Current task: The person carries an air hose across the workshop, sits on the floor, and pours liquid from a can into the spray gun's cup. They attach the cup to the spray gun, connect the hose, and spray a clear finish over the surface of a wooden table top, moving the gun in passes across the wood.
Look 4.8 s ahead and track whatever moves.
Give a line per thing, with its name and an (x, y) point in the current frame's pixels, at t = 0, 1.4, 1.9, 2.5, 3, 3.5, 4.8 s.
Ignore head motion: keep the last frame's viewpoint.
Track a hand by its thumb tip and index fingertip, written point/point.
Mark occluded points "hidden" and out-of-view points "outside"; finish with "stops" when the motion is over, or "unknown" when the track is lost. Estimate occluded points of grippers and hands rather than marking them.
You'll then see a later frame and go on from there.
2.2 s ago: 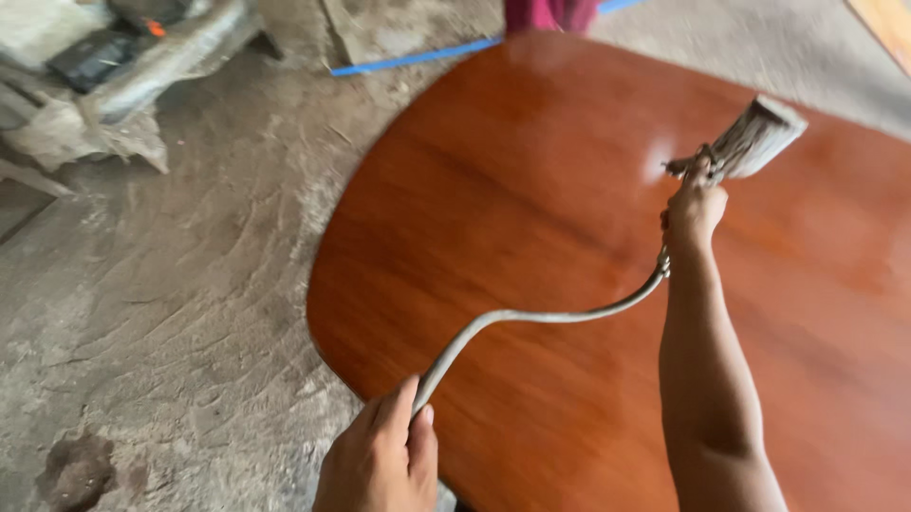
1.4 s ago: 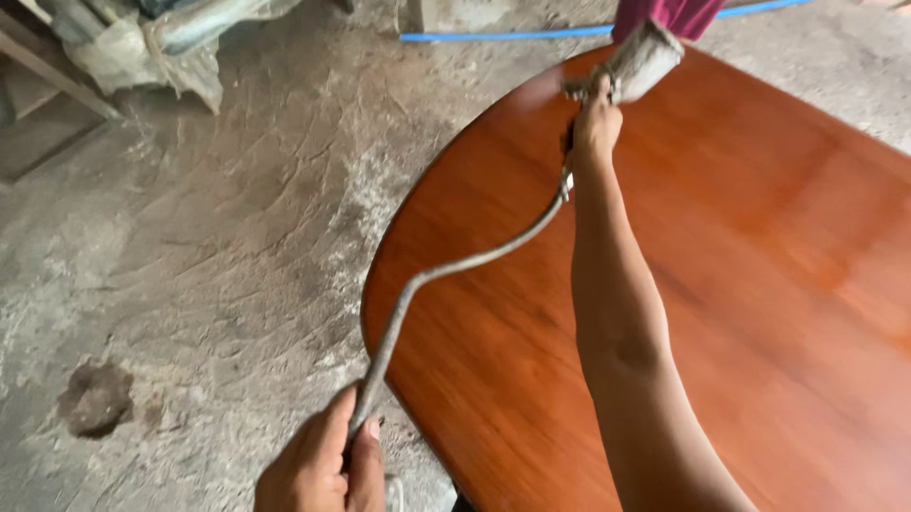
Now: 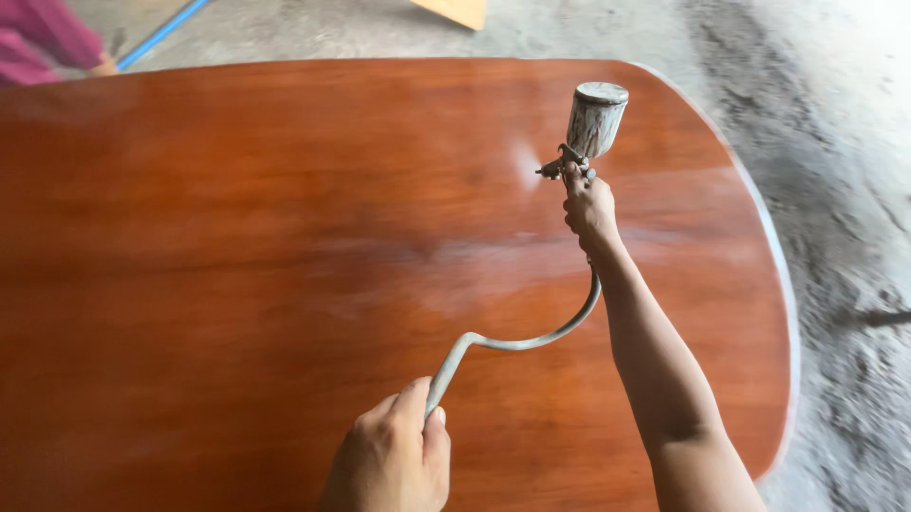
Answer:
metal spray gun with cup: (587, 142) (535, 155) (238, 170) outside outside outside (640, 180)
grey air hose: (501, 344) (400, 360) (90, 396) outside outside outside (547, 361)
left hand: (433, 412)/(431, 379) (273, 473)/(271, 459) outside outside outside outside (480, 415)/(477, 401)
right hand: (569, 160)/(567, 185) (516, 170)/(519, 206) (223, 180)/(239, 208) outside outside outside (622, 203)/(618, 225)

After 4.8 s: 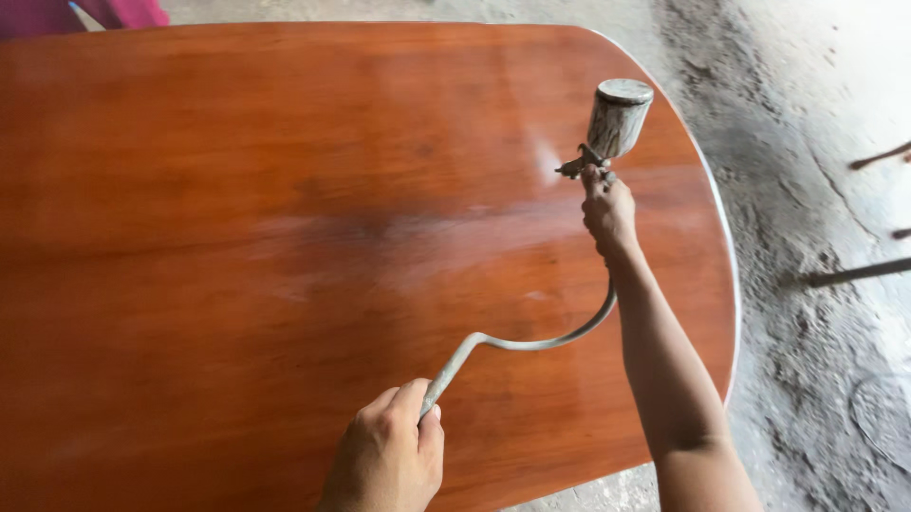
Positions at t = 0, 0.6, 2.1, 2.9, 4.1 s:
metal spray gun with cup: (608, 139) (788, 142) outside outside (411, 179)
grey air hose: (510, 344) (601, 308) outside outside (294, 390)
left hand: (431, 412)/(427, 395) (505, 374)/(498, 368) outside outside (171, 492)/(170, 474)
right hand: (589, 166)/(585, 191) (750, 150)/(754, 177) outside outside (400, 197)/(406, 228)

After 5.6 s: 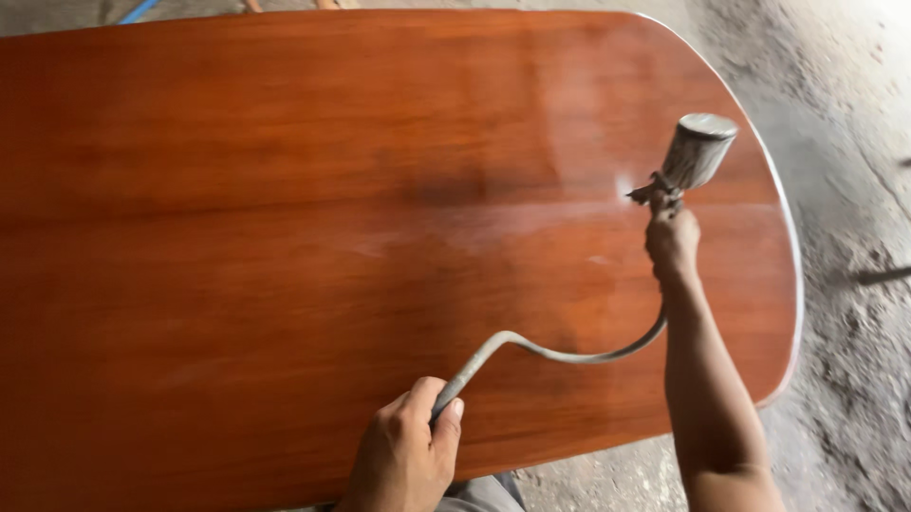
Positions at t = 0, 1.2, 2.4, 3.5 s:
metal spray gun with cup: (683, 166) outside (141, 191) (747, 154)
grey air hose: (535, 347) outside (29, 444) (615, 335)
left hand: (458, 399)/(446, 400) outside outside (556, 374)/(539, 378)
right hand: (660, 189)/(653, 215) outside (128, 204)/(157, 235) (724, 177)/(716, 207)

